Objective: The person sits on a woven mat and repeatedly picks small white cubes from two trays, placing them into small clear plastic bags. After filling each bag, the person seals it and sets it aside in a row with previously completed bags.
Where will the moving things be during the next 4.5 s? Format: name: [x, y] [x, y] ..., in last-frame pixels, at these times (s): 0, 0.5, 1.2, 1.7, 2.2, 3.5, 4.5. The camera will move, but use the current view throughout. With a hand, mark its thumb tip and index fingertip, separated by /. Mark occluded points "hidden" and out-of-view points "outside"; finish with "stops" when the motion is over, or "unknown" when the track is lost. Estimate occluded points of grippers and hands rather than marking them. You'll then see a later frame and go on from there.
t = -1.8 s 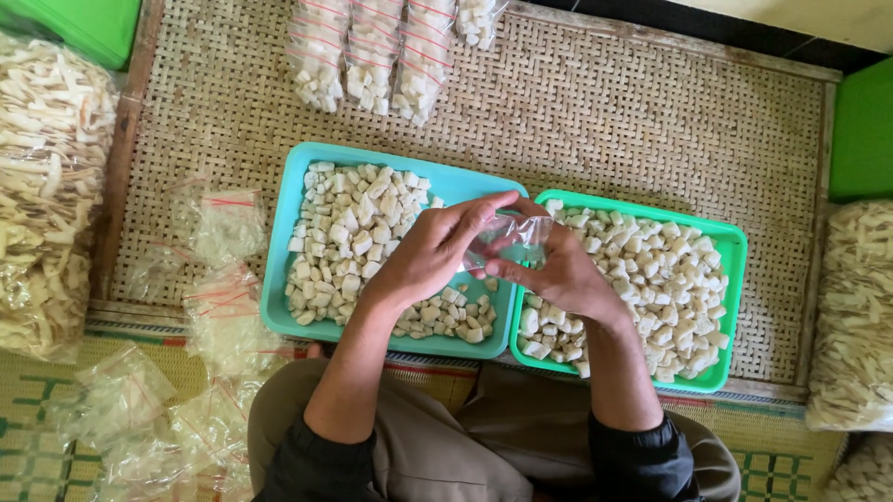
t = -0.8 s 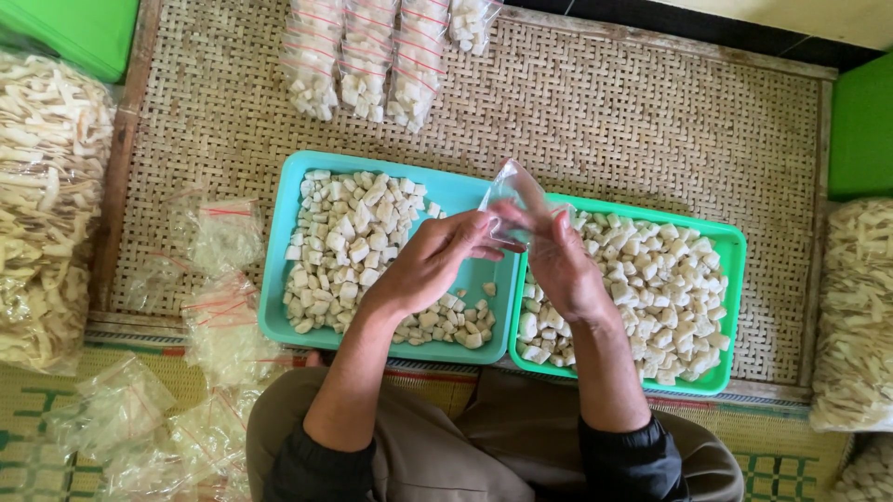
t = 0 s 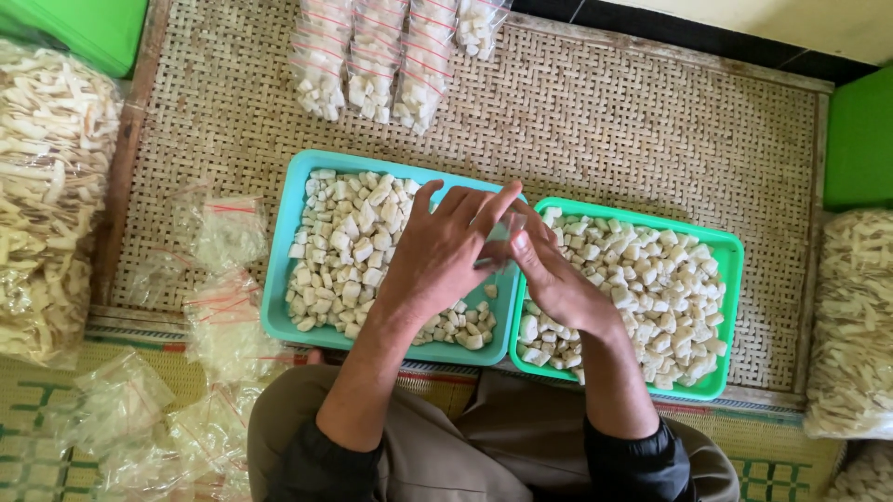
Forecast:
small clear zip bag: [505, 234] [436, 207] [413, 205] [451, 224] [483, 246] [501, 221] [387, 186]
small white cube: hidden hidden hidden [531, 252] [489, 251] [465, 235] [364, 205]
left hand: [507, 258]/[515, 185] [473, 213]/[449, 178] [452, 203]/[412, 178] [481, 227]/[448, 195] [509, 249]/[491, 217] [457, 196]/[486, 207] [320, 165]/[357, 172]
right hand: [511, 231]/[470, 245] [586, 214]/[504, 181] [419, 260]/[423, 251] [543, 259]/[548, 250] [500, 251]/[505, 250] [545, 232]/[530, 227] [408, 263]/[413, 254]

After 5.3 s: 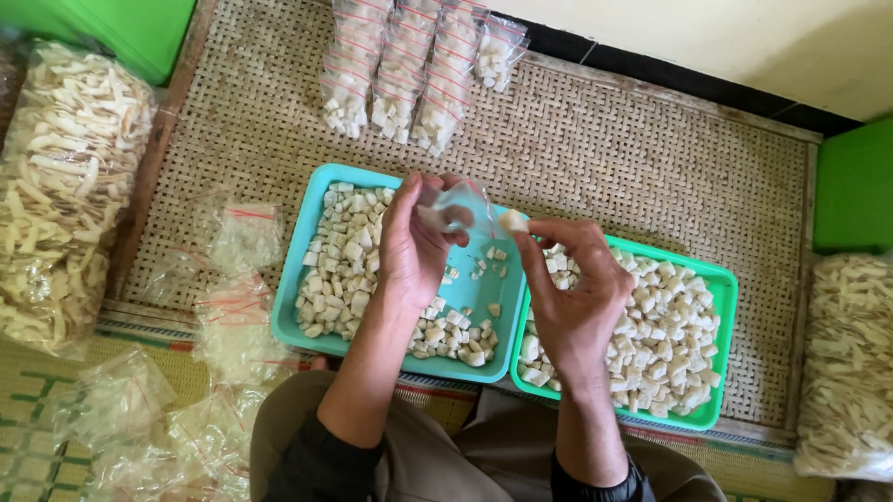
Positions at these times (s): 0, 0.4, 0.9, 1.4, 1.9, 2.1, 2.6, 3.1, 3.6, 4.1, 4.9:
small clear zip bag: [458, 211] [484, 214] [514, 221] [528, 230] [537, 237] [534, 236] [445, 197] [426, 185] [449, 198] [492, 228] [504, 231]
small white cube: [431, 219] [454, 227] [477, 235] [493, 241] [498, 244] [495, 242] [417, 212] [402, 205] [417, 215] [454, 233] hidden
small white cube: [513, 222] [507, 218] [514, 225] [517, 238] [519, 247] [515, 246] [440, 213] [423, 204] [439, 213] [474, 234] [485, 241]
small white cube: hidden hidden hidden hidden hidden hidden hidden hidden [473, 290] [537, 241] [517, 243]
left hand: [414, 176]/[439, 184] [455, 188]/[473, 196] [483, 194]/[504, 198] [488, 196]/[525, 196] [494, 205]/[533, 194] [486, 203]/[529, 191] [382, 168]/[425, 162] [367, 162]/[402, 171] [403, 173]/[427, 176] [462, 196]/[476, 209] [483, 194]/[495, 206]
right hand: [514, 235]/[528, 234] [517, 226]/[523, 220] [512, 263]/[530, 235] [527, 262]/[531, 235] [528, 269]/[528, 237] [525, 264]/[529, 236] [465, 297]/[462, 283] [459, 316]/[461, 301] [469, 298]/[474, 286] [536, 251]/[556, 237] [512, 275]/[525, 233]

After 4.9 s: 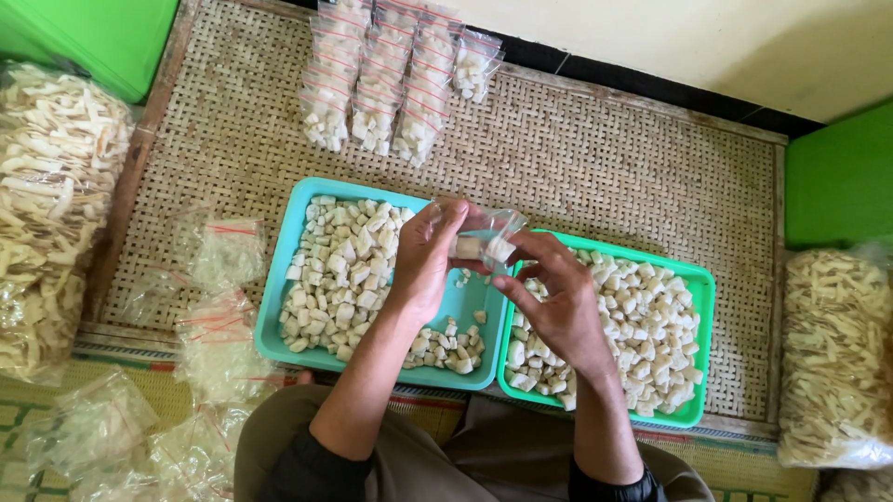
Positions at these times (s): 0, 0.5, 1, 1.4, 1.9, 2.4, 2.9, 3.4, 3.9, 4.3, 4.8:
small clear zip bag: [487, 238] [495, 243] [496, 241] [492, 237] [498, 251] [508, 269] [522, 260] [510, 274] [523, 261] [518, 258] [512, 257]
small white cube: [469, 248] [479, 252] [491, 255] [488, 251] hidden hidden hidden hidden hidden hidden hidden
small white cube: [500, 250] [509, 245] [511, 235] [503, 229] hidden hidden hidden hidden hidden hidden hidden
left hand: [465, 203]/[477, 214] [477, 212]/[491, 218] [521, 275]/[505, 194] [519, 273]/[503, 196] [502, 239]/[514, 222] [519, 245]/[522, 231] [491, 227]/[512, 217] [518, 247]/[540, 222] [502, 241]/[523, 225] [493, 238]/[517, 245] [481, 232]/[510, 239]
right hand: [496, 280]/[507, 240] [521, 257]/[519, 235] [523, 245]/[526, 224] [557, 250]/[517, 236] [530, 245]/[520, 239] [502, 287]/[511, 268] [513, 293]/[519, 262] [489, 312]/[494, 272] [526, 269]/[517, 264] [517, 279]/[518, 248] [514, 274]/[514, 268]

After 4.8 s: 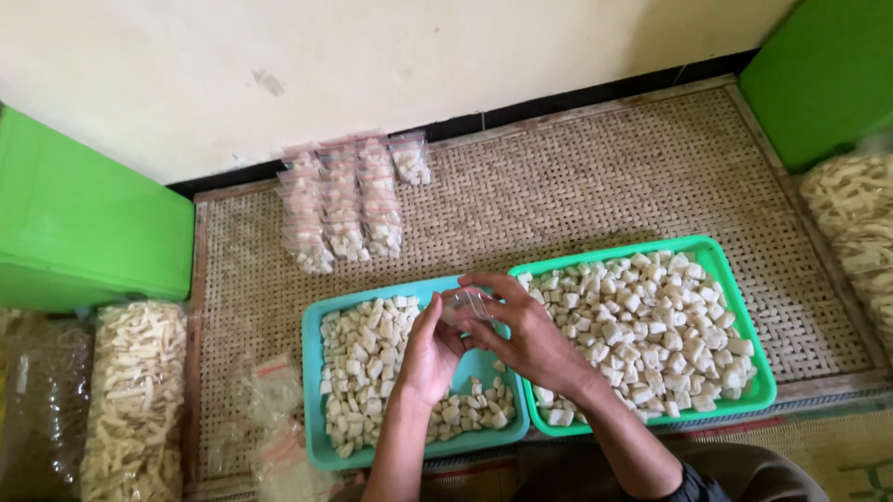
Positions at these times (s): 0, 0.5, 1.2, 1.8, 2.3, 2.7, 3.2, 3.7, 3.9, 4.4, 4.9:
small clear zip bag: [467, 307] [470, 302] [378, 270] [379, 272] [388, 272] [392, 269] [385, 291] [392, 298] [397, 300] [430, 308] [432, 320]
small white cube: hidden hidden hidden hidden hidden hidden hidden hidden hidden [460, 288] [432, 302]
left hand: [439, 294]/[471, 289] [435, 296]/[471, 288] [339, 289]/[365, 268] [336, 291]/[366, 270] [336, 292]/[369, 268] [358, 288]/[375, 265] [345, 288]/[372, 282] [351, 292]/[374, 284] [362, 291]/[379, 285] [400, 301]/[417, 285] [417, 300]/[435, 294]
right hand: [464, 324]/[463, 318] [471, 309]/[462, 303] [473, 370]/[464, 359] [501, 366]/[494, 365] [472, 395]/[469, 381] [456, 398]/[460, 384] [471, 410]/[467, 393] [468, 396]/[463, 383] [455, 378]/[458, 367] [466, 287]/[468, 280] [436, 300]/[444, 294]

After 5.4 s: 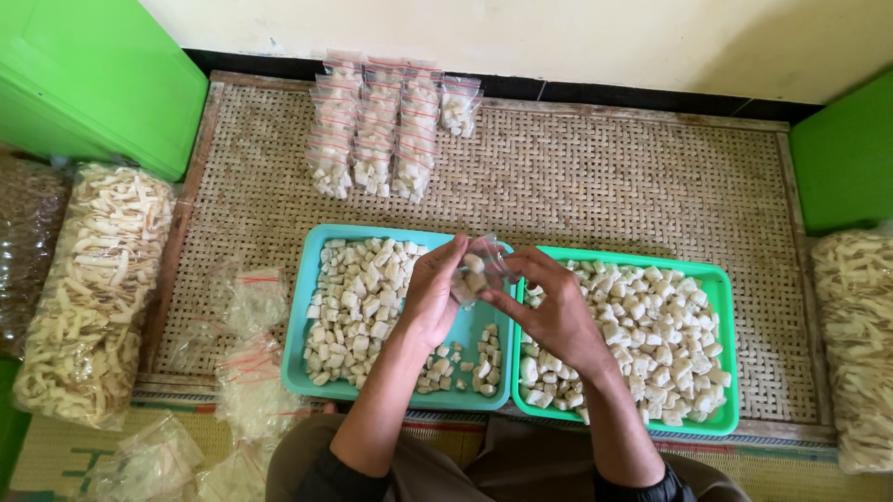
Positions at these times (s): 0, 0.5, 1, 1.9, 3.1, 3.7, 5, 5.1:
small clear zip bag: [479, 271] [486, 271] [484, 287] [468, 253] [479, 252] [469, 264] [483, 280] [483, 282]
small white cube: hidden hidden hidden hidden hidden [495, 310] [496, 261] [494, 266]
left hand: [463, 234]/[485, 245] [475, 245]/[494, 226] [492, 259]/[498, 255] [482, 268]/[470, 224] [490, 282]/[470, 209] [441, 234]/[472, 224] [481, 262]/[493, 241] [477, 256]/[488, 238]
right hand: [479, 294]/[487, 270] [500, 270]/[496, 264] [502, 301]/[487, 290] [482, 296]/[484, 284] [501, 354]/[482, 351] [500, 315]/[497, 308] [506, 263]/[498, 259] [496, 279]/[498, 263]

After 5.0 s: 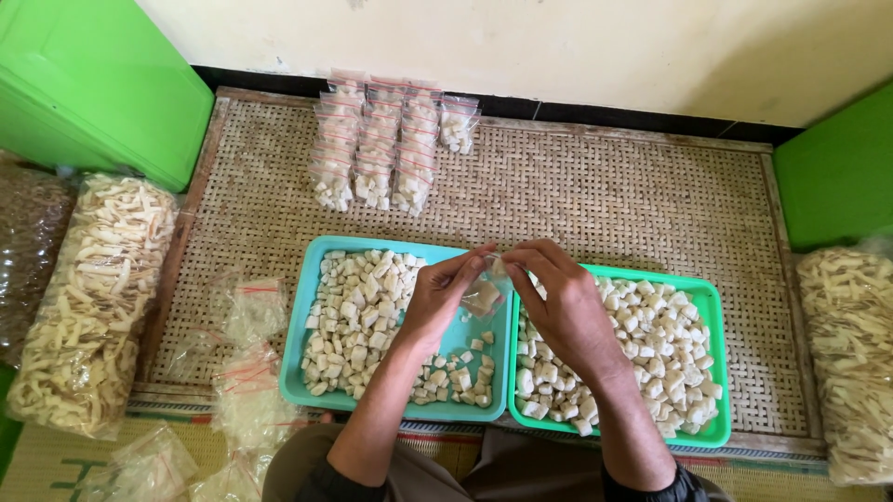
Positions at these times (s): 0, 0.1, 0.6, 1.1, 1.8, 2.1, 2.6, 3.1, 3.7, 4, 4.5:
small clear zip bag: [486, 286] [485, 287] [484, 293] [485, 295] [488, 297] [488, 289] [439, 256] [449, 257] [472, 280] [478, 283] [485, 302]
small white cube: hidden hidden hidden hidden hidden hidden hidden [451, 299] [495, 254] [485, 274] hidden
left hand: [483, 268]/[495, 248] [480, 262]/[490, 246] [480, 264]/[490, 253] [489, 268]/[496, 258] [489, 264]/[494, 259] [476, 257]/[486, 252] [407, 224]/[431, 224] [421, 229]/[433, 225] [459, 237]/[472, 235] [477, 256]/[485, 240] [495, 272]/[505, 264]
right hand: [508, 268]/[500, 265] [498, 284]/[500, 269] [505, 286]/[500, 286] [501, 281]/[503, 284] [509, 306]/[508, 303] [522, 273]/[513, 260] [429, 327]/[429, 318] [446, 308]/[458, 306] [501, 256]/[502, 249] [504, 269]/[503, 264] [513, 295]/[510, 292]

